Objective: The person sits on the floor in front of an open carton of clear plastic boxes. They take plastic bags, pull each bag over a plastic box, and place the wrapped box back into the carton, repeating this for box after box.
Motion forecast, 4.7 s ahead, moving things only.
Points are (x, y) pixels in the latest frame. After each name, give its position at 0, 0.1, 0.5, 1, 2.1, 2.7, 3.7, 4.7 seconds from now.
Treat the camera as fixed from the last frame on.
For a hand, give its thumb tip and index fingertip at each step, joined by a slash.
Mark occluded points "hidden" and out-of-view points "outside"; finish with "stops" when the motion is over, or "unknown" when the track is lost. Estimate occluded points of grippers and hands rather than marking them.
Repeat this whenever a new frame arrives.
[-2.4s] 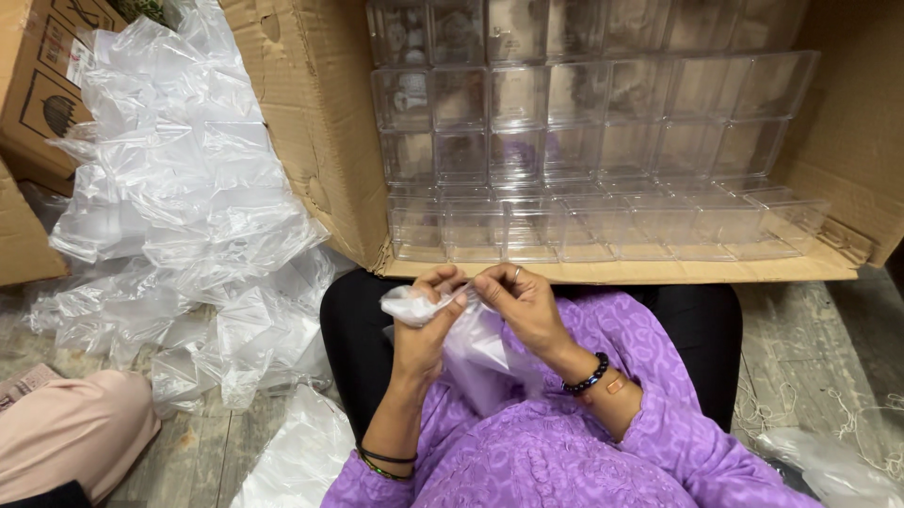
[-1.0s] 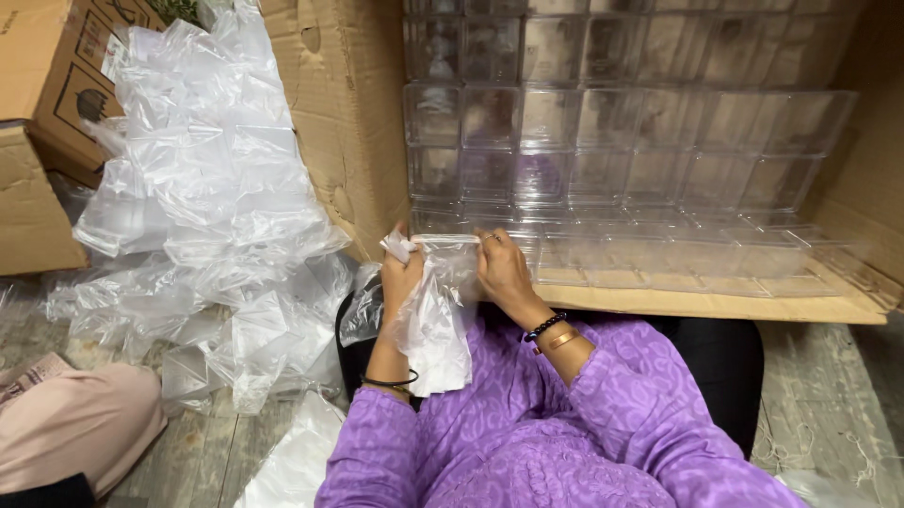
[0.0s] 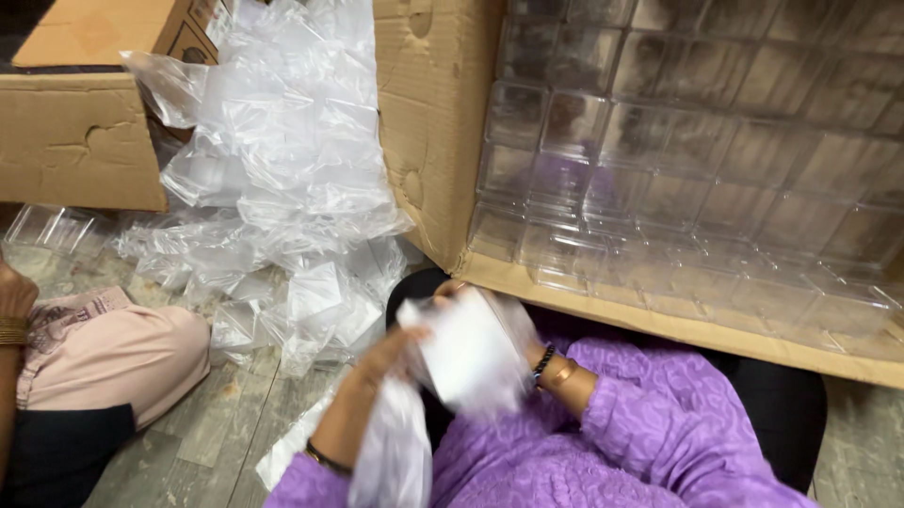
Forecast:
bunch of clear plastic bags: (391, 437) (383, 366) (358, 208) (504, 326) (534, 362) (533, 361) (495, 341) (474, 417)
clear plastic box: (466, 346) (416, 246) (329, 98) stops
clear plastic box: (565, 260) (565, 260) (565, 260) (565, 260) (565, 260) (565, 260) (556, 267) (543, 346)
left hand: (423, 326)/(435, 336) (378, 247)/(390, 257) (341, 93)/(335, 117) (486, 265)/(495, 248) (541, 303)/(539, 309) (554, 310)/(542, 326) (511, 256)/(515, 250) (503, 328)/(519, 321)
right hand: (442, 309)/(442, 292) (467, 298)/(464, 264) (536, 314)/(535, 305) (513, 280)/(515, 273) (593, 298)/(587, 309) (576, 312)/(572, 314) (583, 280)/(585, 261) (544, 272)/(535, 275)

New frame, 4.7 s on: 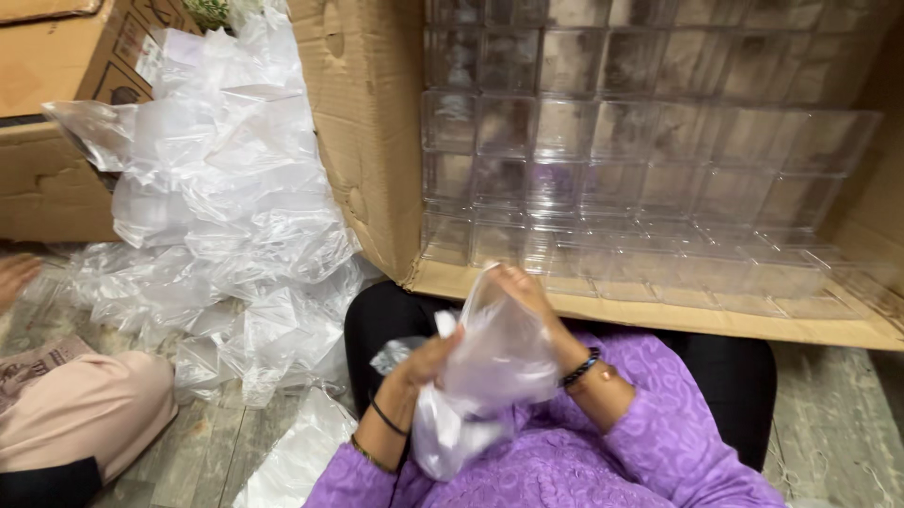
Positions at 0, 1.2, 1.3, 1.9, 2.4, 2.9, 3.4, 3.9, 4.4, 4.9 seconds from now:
bunch of clear plastic bags: (449, 423) (474, 300) (488, 326) (498, 341) (506, 358) (505, 360) (511, 332) (510, 352) (399, 418) (366, 416)
clear plastic box: (501, 346) (242, 130) stops
clear plastic box: (562, 265) (562, 265) (562, 265) (562, 265) (562, 265) (562, 265) (570, 270) (551, 280) (405, 320) (369, 330)
left hand: (468, 331)/(486, 322) (442, 253)/(463, 239) (468, 264)/(487, 261) (508, 294)/(493, 291) (517, 292)/(515, 304) (523, 306)/(521, 320) (530, 247)/(535, 241) (505, 253)/(524, 260) (373, 306)/(377, 297) (366, 324)/(356, 317)
right hand: (499, 272)/(491, 275) (489, 270)/(489, 263) (516, 276)/(509, 274) (531, 296)/(525, 302) (547, 293)/(546, 298) (556, 304)/(557, 309) (598, 265)/(602, 250) (587, 267)/(582, 276) (459, 297)/(462, 305) (418, 339)/(409, 296)

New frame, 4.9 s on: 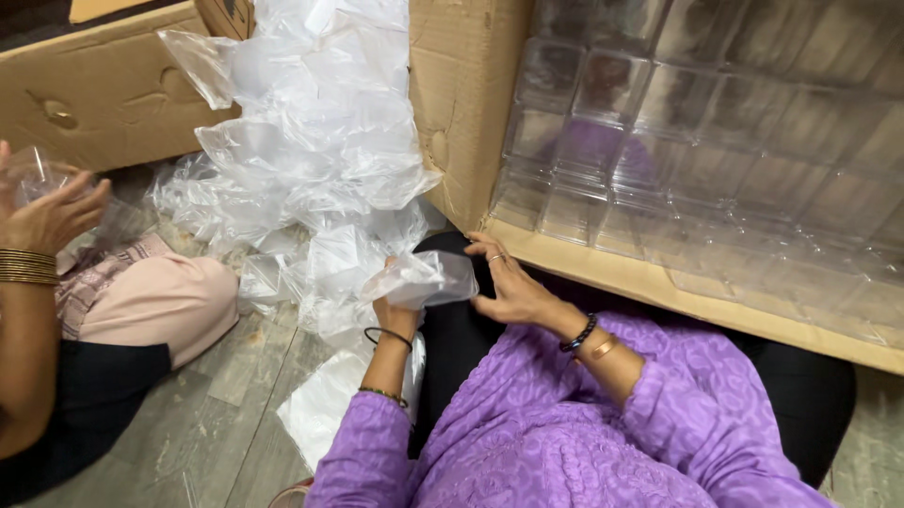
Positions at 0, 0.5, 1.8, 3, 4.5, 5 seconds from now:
bunch of clear plastic bags: (407, 360) (467, 371) (323, 129) (575, 339) (533, 382) (337, 150)
clear plastic box: (428, 278) (505, 225) (284, 40) (304, 53) (304, 53) hidden
clear plastic box: (692, 261) (692, 261) (692, 261) (692, 261) (626, 330) (291, 31)
left hand: (418, 274)/(410, 265) (517, 334)/(519, 314) (296, 14)/(280, 44) (615, 278)/(605, 290) (568, 304)/(574, 320) (283, 24)/(315, 61)
right hand: (471, 296)/(471, 252) (529, 217)/(510, 211) (601, 300)/(605, 293) (649, 294)/(642, 299) (611, 266)/(610, 268) (639, 299)/(637, 307)

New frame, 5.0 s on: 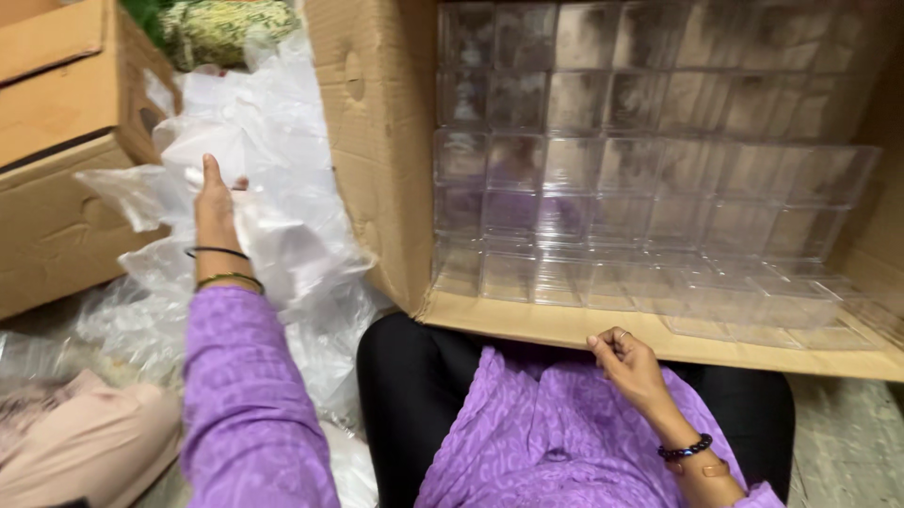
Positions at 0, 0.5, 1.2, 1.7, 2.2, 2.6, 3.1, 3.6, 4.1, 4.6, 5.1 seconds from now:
bunch of clear plastic bags: (275, 247) (419, 315) (569, 379) (586, 393) (609, 346) (576, 369) (486, 429) (291, 280) (365, 332) (577, 329) (498, 347)
clear plastic box: (212, 152) (236, 159) (236, 159) (236, 159) (236, 159) (236, 159) (236, 159) (236, 159) hidden hidden hidden
clear plastic box: (713, 310) (713, 310) (713, 310) (713, 310) (674, 303) (647, 322) (549, 320) (272, 212) hidden hidden hidden
clear plastic box: (770, 315) (770, 315) (770, 315) (770, 315) (770, 315) (770, 315) (770, 315) (770, 315) (770, 315) (726, 312) (568, 297)
clear plastic box: (826, 319) (826, 319) (826, 319) (826, 319) (826, 319) (826, 319) (826, 319) (826, 319) (845, 324) (812, 321) (647, 300)
left hand: (206, 142)/(244, 169) (424, 249)/(436, 246) (589, 327)/(572, 328) (598, 342)/(592, 360) (643, 273)/(641, 276) (608, 294)/(615, 302) (471, 345)/(488, 330) (287, 215)/(264, 225) (386, 313)/(367, 302) (661, 323)/(660, 316) (527, 321)/(535, 281)
right hand: (591, 341)/(591, 349) (601, 325)/(603, 325) (611, 333)/(607, 326) (649, 345)/(644, 349) (712, 296)/(714, 303) (681, 308)/(675, 318) (577, 320)/(577, 316) (626, 331)/(626, 341) (818, 299)/outside (777, 306)/(857, 290) (631, 310)/(689, 268)

